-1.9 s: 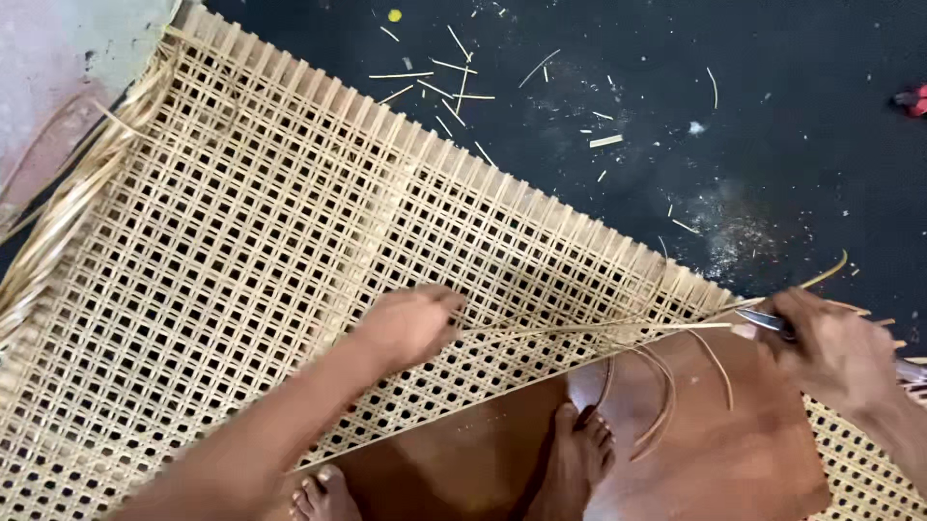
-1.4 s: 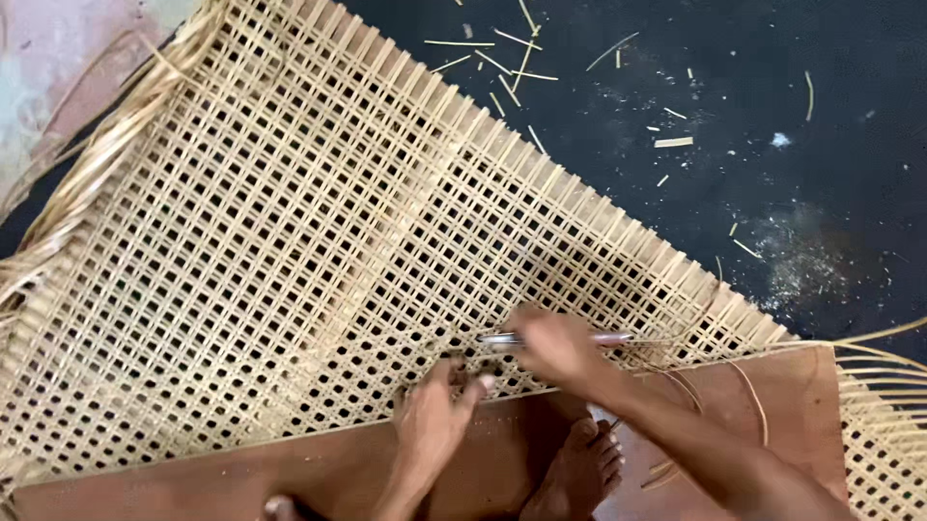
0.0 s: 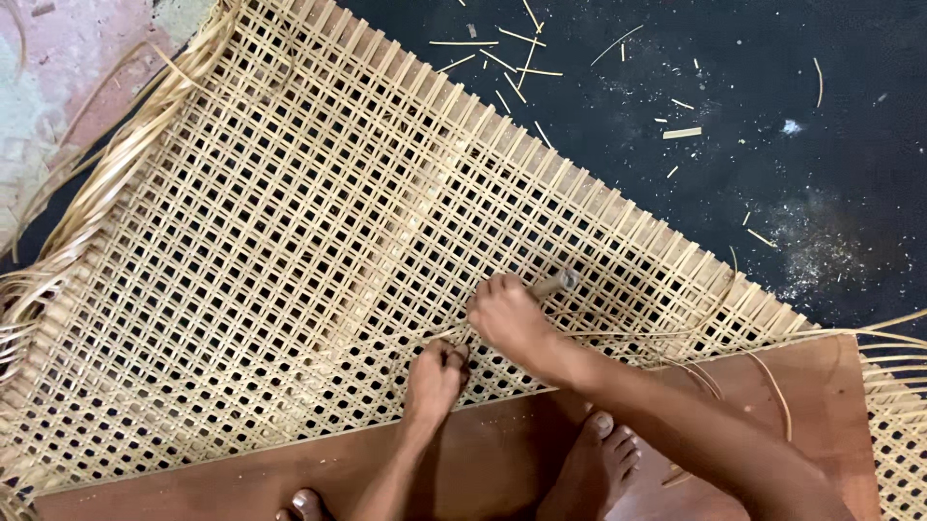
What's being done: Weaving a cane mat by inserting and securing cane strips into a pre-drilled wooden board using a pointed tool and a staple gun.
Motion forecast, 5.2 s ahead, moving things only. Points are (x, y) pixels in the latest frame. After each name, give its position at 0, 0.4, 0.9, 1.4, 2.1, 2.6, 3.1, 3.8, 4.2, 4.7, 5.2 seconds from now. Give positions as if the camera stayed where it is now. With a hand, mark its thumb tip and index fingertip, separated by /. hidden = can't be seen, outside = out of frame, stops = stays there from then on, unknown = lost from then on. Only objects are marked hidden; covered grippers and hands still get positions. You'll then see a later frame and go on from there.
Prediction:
pointed metal weaving tool: (542, 289) (532, 307) (537, 310) (580, 276) (560, 299) (583, 298) (788, 278) (590, 317) (599, 323) (710, 256) (587, 324)
thin cane strip: (458, 333) (465, 317) (502, 325) (485, 318) (485, 316) (519, 309) (636, 292) (520, 320) (520, 332) (605, 282) (515, 316)
left hand: (465, 360)/(467, 373) (481, 341)/(477, 341) (511, 342)/(508, 334) (488, 352)/(485, 347) (487, 347)/(461, 329) (477, 344)/(459, 341) (509, 305)/(517, 289) (507, 338)/(507, 346) (507, 357)/(511, 360) (565, 316)/(569, 322) (500, 334)/(499, 342)
right hand: (497, 312)/(499, 312) (502, 326)/(510, 321) (522, 330)/(518, 316) (513, 299)/(522, 301) (530, 307)/(529, 297) (581, 309)/(579, 306) (808, 281)/(794, 305) (541, 312)/(549, 297) (550, 328)/(548, 301) (645, 261)/(644, 249) (536, 309)/(540, 305)

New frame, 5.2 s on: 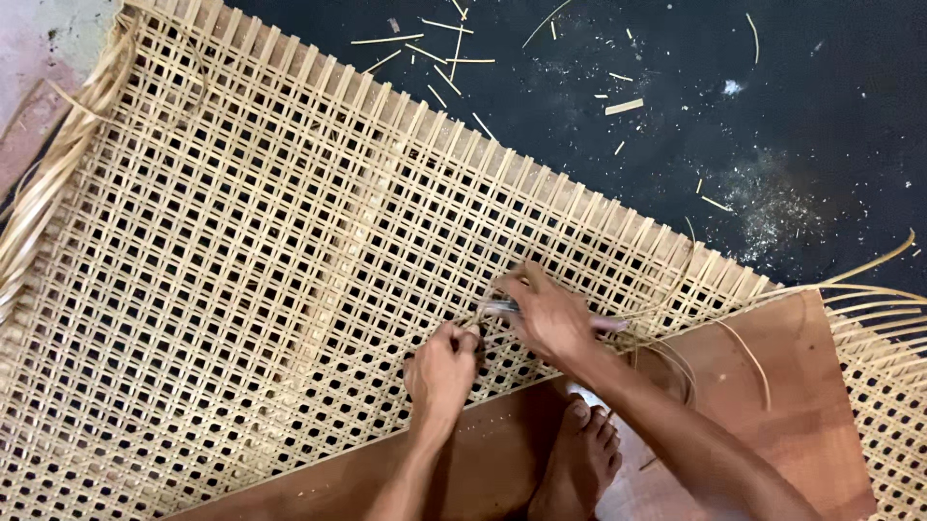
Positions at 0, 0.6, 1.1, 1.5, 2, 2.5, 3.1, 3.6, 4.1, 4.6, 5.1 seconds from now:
pointed metal weaving tool: (553, 314) (587, 277) (544, 244) (553, 281) (549, 287) (585, 243) (598, 229) (578, 289) (593, 298) (755, 281) (591, 288)
thin cane strip: (479, 316) (482, 319) (482, 321) (485, 308) (523, 311) (509, 309) (511, 296) (515, 325) (514, 307) (599, 278) (535, 303)
left hand: (467, 336)/(468, 344) (475, 347)/(483, 365) (487, 344)/(486, 361) (497, 326)/(496, 341) (519, 331)/(517, 337) (510, 338)/(515, 350) (511, 326)/(518, 336) (510, 345)/(490, 319) (470, 346)/(469, 326) (507, 294)/(506, 268) (536, 330)/(536, 341)
right hand: (500, 306)/(504, 301) (525, 294)/(528, 298) (493, 293)/(509, 298) (515, 303)/(525, 286) (542, 307)/(548, 297) (520, 282)/(531, 285) (543, 279)/(545, 281) (548, 287)/(557, 287) (559, 282)/(573, 280) (717, 268)/(730, 260) (562, 296)/(559, 289)

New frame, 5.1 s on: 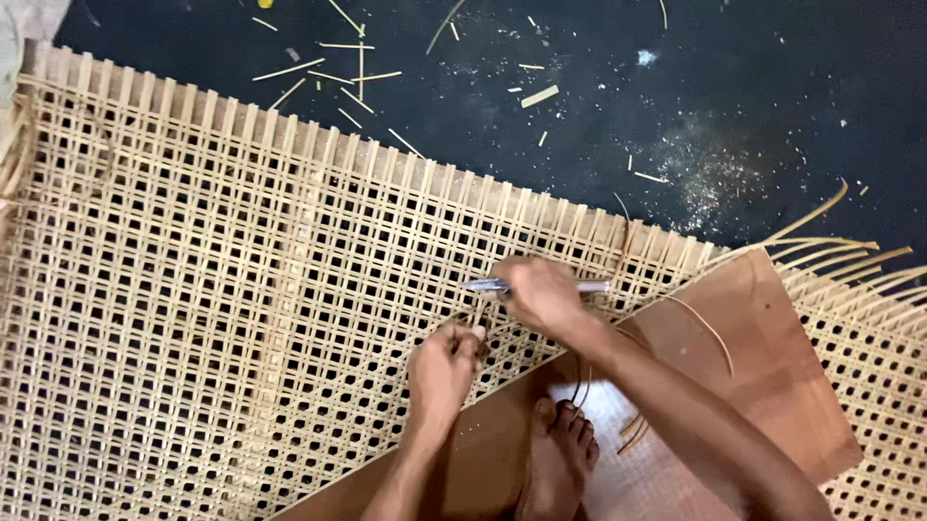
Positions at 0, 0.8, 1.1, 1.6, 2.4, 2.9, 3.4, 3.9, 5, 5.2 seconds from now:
pointed metal weaving tool: (537, 285) (576, 261) (578, 248) (673, 252) (558, 277) (557, 285) (560, 288) (563, 284) (694, 234) (673, 225)
thin cane strip: (481, 311) (477, 321) (495, 300) (552, 264) (497, 303) (502, 303) (503, 302) (497, 303) (579, 253) (604, 249)
left hand: (482, 340)/(486, 350) (473, 352)/(483, 358) (483, 327)/(486, 337) (474, 300)/(464, 275) (510, 334)/(518, 337) (507, 324)/(514, 339) (506, 325)/(516, 341) (495, 324)/(506, 341) (501, 288)/(498, 268) (560, 287)/(563, 260)
right hand: (510, 298)/(507, 292) (534, 264)/(532, 267) (526, 279)/(525, 265) (628, 253)/(646, 241) (560, 260)/(543, 244) (517, 286)/(521, 283) (527, 289)/(529, 289) (527, 291)/(523, 282) (660, 224)/(671, 206) (641, 235)/(655, 214)

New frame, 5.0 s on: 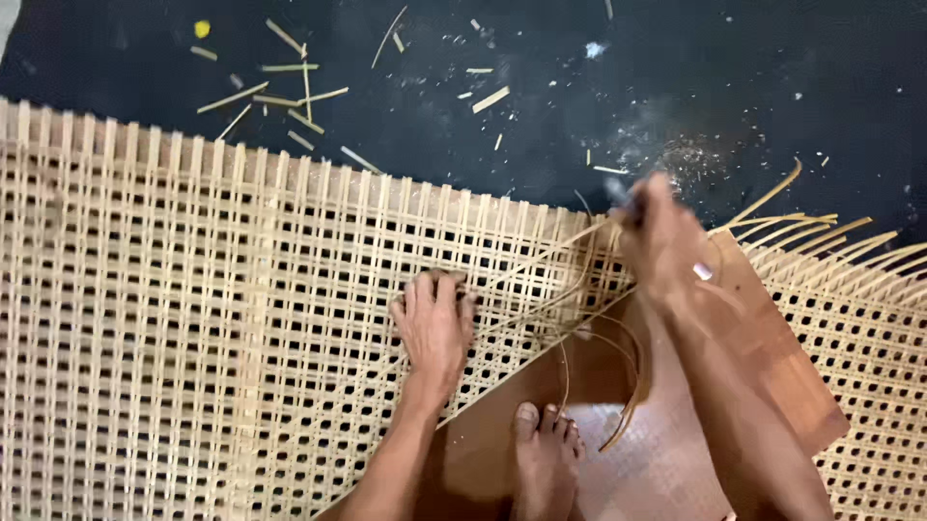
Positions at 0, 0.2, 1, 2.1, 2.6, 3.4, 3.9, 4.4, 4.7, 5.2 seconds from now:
pointed metal weaving tool: (655, 226) (629, 220) (557, 277) (596, 242) (534, 189) (610, 204) (599, 255) (574, 186) (601, 175) (583, 213)
thin cane strip: (543, 255) (565, 251) (495, 300) (490, 297) (494, 297) (548, 242) (522, 273) (515, 279) (527, 259) (538, 244)
left hand: (469, 297)/(463, 278) (525, 292)/(526, 264) (493, 332)/(504, 341) (497, 328)/(507, 332) (497, 322)/(507, 328) (488, 284)/(478, 257) (521, 294)/(521, 306) (523, 306)/(525, 319) (518, 288)/(525, 293) (506, 267)/(494, 253)
right hand: (621, 218)/(629, 199) (600, 232)/(610, 211) (509, 281)/(511, 274) (538, 262)/(540, 257) (524, 253)/(531, 261) (597, 211)/(609, 208) (550, 258)/(559, 233) (536, 245)/(536, 248) (562, 241)/(563, 235) (577, 237)/(572, 222)

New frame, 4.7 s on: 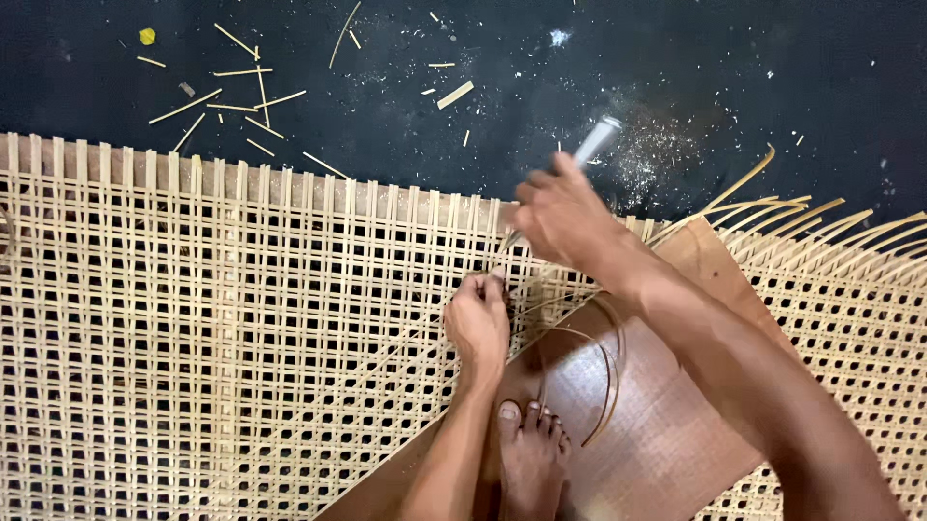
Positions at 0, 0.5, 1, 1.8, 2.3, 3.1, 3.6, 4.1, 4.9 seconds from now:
pointed metal weaving tool: (571, 168) (556, 207) (579, 249) (567, 255) (569, 250) (587, 250) (614, 173) (577, 224) (607, 227)
thin cane strip: (501, 258) (512, 240) (528, 259) (511, 266) (513, 262) (519, 257) (520, 249) (519, 239) (533, 230)
left hand: (493, 287)/(501, 292) (480, 266)/(467, 253) (522, 283)/(528, 281) (505, 283)/(495, 277) (510, 285)/(501, 276) (508, 282)/(495, 274) (507, 280)/(495, 273) (507, 247)/(499, 236) (489, 237)/(483, 215)
right hand: (535, 237)/(536, 231) (551, 232)/(546, 217) (540, 248)/(539, 246) (519, 262)/(532, 239) (518, 258)/(537, 234) (535, 244)/(551, 231) (540, 227)/(569, 226) (538, 235)/(534, 221) (575, 224)/(585, 203)

